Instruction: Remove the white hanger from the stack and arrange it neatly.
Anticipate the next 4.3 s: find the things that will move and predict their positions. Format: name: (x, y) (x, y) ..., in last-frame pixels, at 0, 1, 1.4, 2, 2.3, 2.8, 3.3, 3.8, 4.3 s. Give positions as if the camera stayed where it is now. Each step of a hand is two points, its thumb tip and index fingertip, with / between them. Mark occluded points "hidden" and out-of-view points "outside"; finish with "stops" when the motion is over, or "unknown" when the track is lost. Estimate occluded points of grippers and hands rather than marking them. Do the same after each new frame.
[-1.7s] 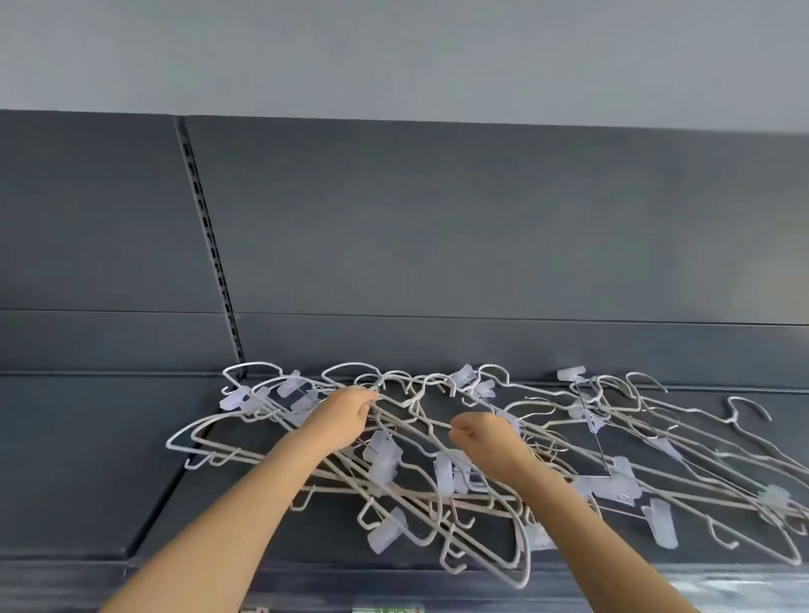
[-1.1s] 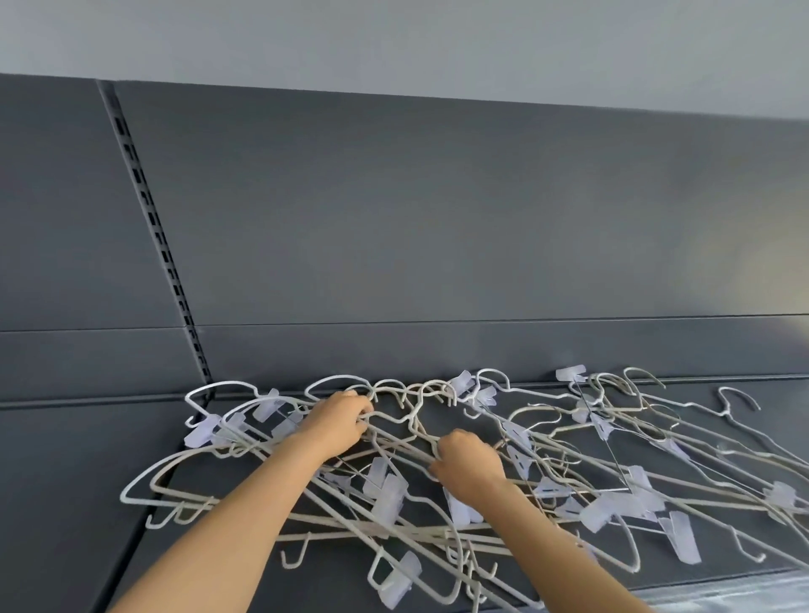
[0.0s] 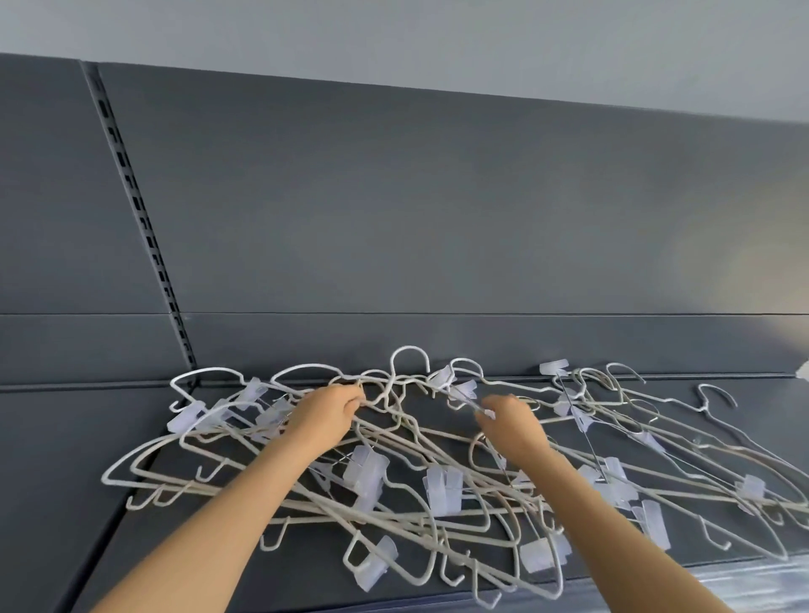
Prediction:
pair of white hangers: (404, 432) (403, 375) (411, 375) (316, 399) (311, 370) (167, 428) outside outside outside
left hand: (355, 396)/(364, 400) (355, 364)/(366, 365) (328, 372)/(345, 369) (337, 337)/(352, 335) (325, 311)/(343, 298) (206, 484)/(187, 331) outside outside outside
right hand: (479, 410)/(484, 418) (471, 341)/(483, 365) (501, 312)/(516, 339) (433, 363)/(435, 390) (430, 331)/(434, 347) (325, 357)/(358, 373) (79, 409)/(95, 426) (30, 431)/(43, 425) (39, 447)/(55, 419)

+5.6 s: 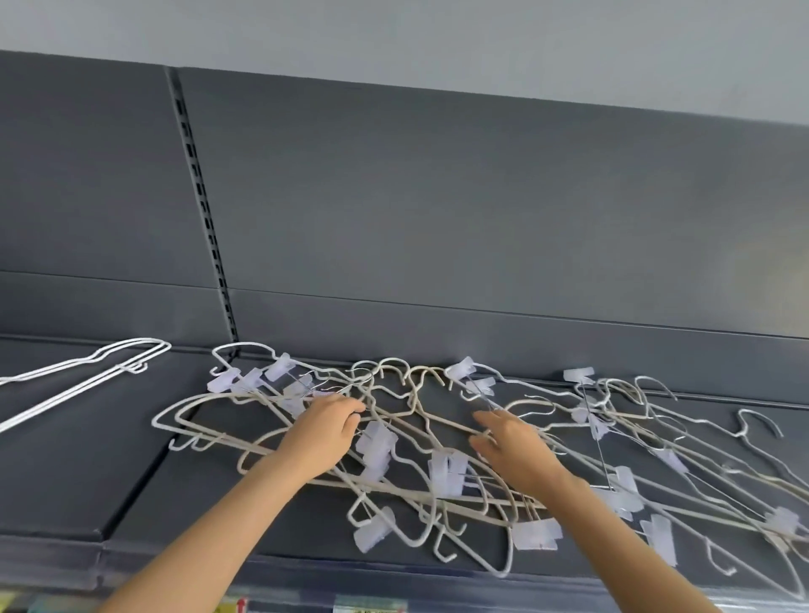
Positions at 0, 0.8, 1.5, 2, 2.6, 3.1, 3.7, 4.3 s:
white hanger: (411, 455) (364, 435) (366, 399) (403, 368) (380, 365) (381, 370) (369, 329) (287, 389)
beige hanger: hidden hidden hidden (399, 428) (399, 428) (399, 428) (399, 428) (369, 421)
wire hanger with white clips: hidden (316, 400) (298, 376) (286, 385) (245, 385) (253, 395) (289, 394) (289, 394)
left hand: (356, 406)/(365, 395) (314, 389)/(323, 376) (300, 352)/(300, 371) (267, 354)/(273, 368) (222, 374)/(230, 387) (303, 367)/(311, 373) (348, 276)/(356, 276) (245, 354)/(259, 348)
right hand: (470, 432)/(471, 407) (383, 407)/(393, 420) (392, 389)/(393, 399) (437, 354)/(436, 370) (414, 349)/(415, 365) (423, 369)/(430, 374) (438, 325)/(432, 325) (422, 421)/(425, 437)

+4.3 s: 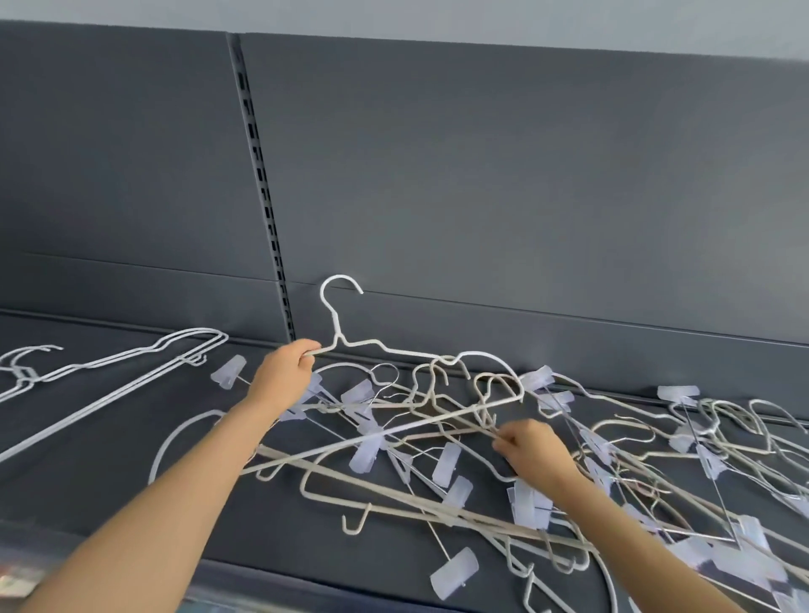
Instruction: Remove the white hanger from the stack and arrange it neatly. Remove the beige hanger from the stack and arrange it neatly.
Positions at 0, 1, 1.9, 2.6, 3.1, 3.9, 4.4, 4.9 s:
white hanger: (348, 394) (380, 389) (279, 377) (213, 402) (120, 419) outside outside (24, 402)
beige hanger: (436, 436) (551, 378) (502, 402) (470, 403) stops
wire hanger with white clips: (348, 402) (398, 356) (357, 397) stops
left hand: (304, 355)/(318, 348) (340, 339)/(364, 334) (239, 336)/(263, 331) (159, 367)/(190, 358) (88, 370)/(131, 362) (1, 450)/outside (63, 402)/(45, 372) (269, 393)/(275, 366)
right hand: (496, 440)/(501, 461) (627, 393)/(617, 399) (570, 409)/(566, 417) (516, 399)/(527, 374) (286, 411)/(275, 311) (120, 399)/(140, 333) (178, 402)/(200, 353) (374, 419)/(386, 369)

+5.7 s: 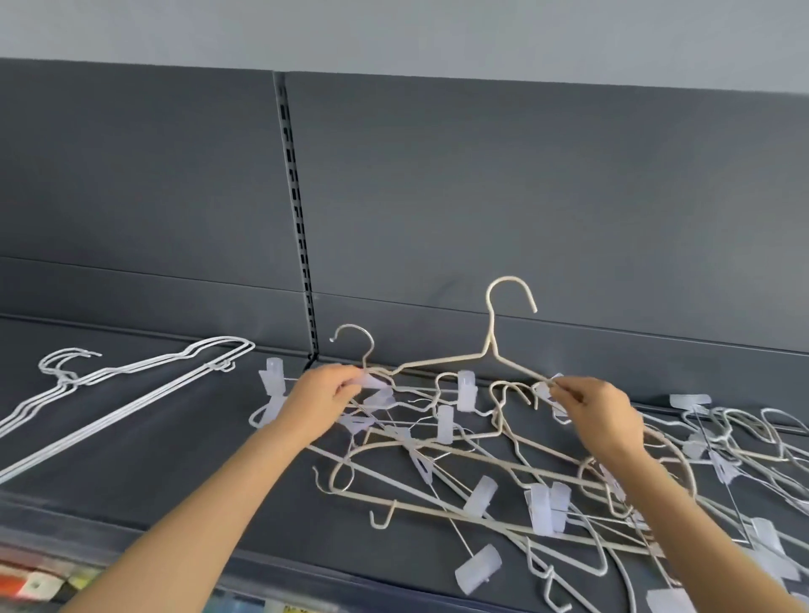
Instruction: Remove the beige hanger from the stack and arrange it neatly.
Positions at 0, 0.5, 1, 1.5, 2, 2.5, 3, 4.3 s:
beige hanger: (487, 404) (537, 349) (573, 354) (575, 378) (618, 338) (549, 366) (454, 393) outside
wire hanger with white clips: (367, 382) (343, 384) (385, 383) (390, 387) (383, 400) stops
left hand: (354, 383)/(366, 390) (320, 382)/(331, 382) (372, 380)/(367, 390) (379, 374)/(380, 386) (366, 392)/(369, 405) (381, 348)/(353, 305) (366, 444)/(363, 329) outside
right hand: (555, 384)/(548, 388) (601, 348)/(594, 352) (639, 360)/(629, 360) (645, 382)/(637, 382) (686, 349)/(680, 345) (616, 369)/(604, 375) (521, 380)/(512, 390) (95, 372)/(111, 348)

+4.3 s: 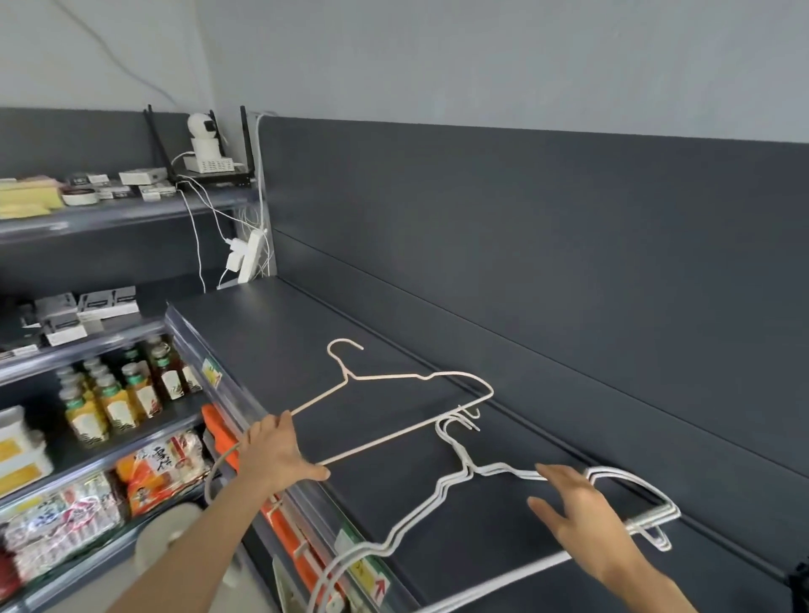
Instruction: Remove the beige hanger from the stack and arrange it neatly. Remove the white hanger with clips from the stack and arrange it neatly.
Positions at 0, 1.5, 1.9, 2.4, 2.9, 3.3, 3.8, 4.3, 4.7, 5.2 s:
beige hanger: (354, 411) (426, 380) stops
left hand: (334, 465)/(287, 405) (583, 538)/(574, 495) outside outside outside outside outside outside outside outside
right hand: (528, 491)/(532, 455) outside/(722, 570) outside unknown

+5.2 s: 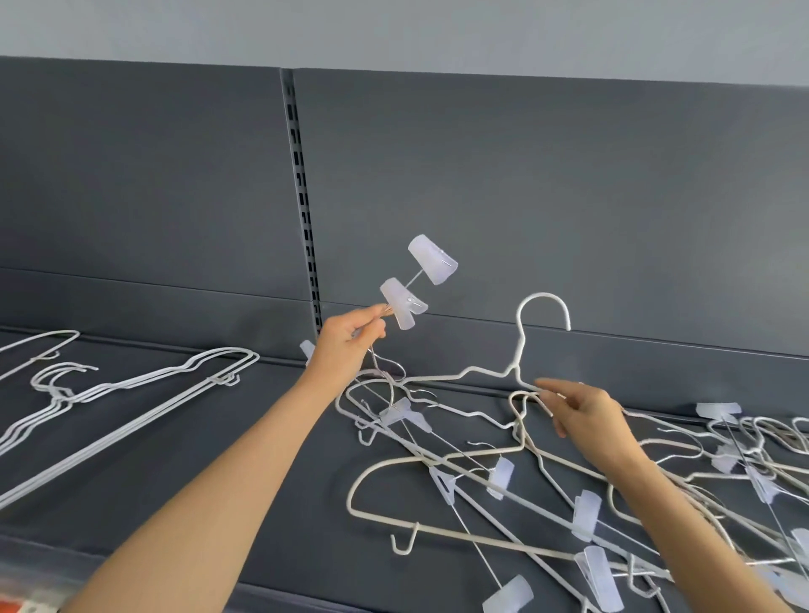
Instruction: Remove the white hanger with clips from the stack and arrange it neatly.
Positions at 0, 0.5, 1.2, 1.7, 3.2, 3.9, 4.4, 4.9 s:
white hanger: (506, 430) (544, 417) (580, 443) (588, 447) (558, 418) (620, 405) (590, 404) (439, 426)
wire hanger with white clips: (367, 326) (342, 338) (370, 395) (348, 422) (352, 416) (353, 418) (363, 422) (363, 422)
left hand: (376, 320)/(386, 303) (348, 331)/(365, 331) (378, 391)/(400, 402) (357, 432)/(370, 436) (363, 368)/(367, 372) (355, 397)/(353, 403) (410, 367)/(380, 309) (334, 494)/(322, 376)
right hand: (544, 390)/(530, 384) (593, 387)/(572, 389) (626, 404)/(611, 417) (633, 414)/(618, 430) (601, 381)/(584, 377) (672, 372)/(653, 367) (637, 371)/(616, 369) (478, 375)/(460, 381)

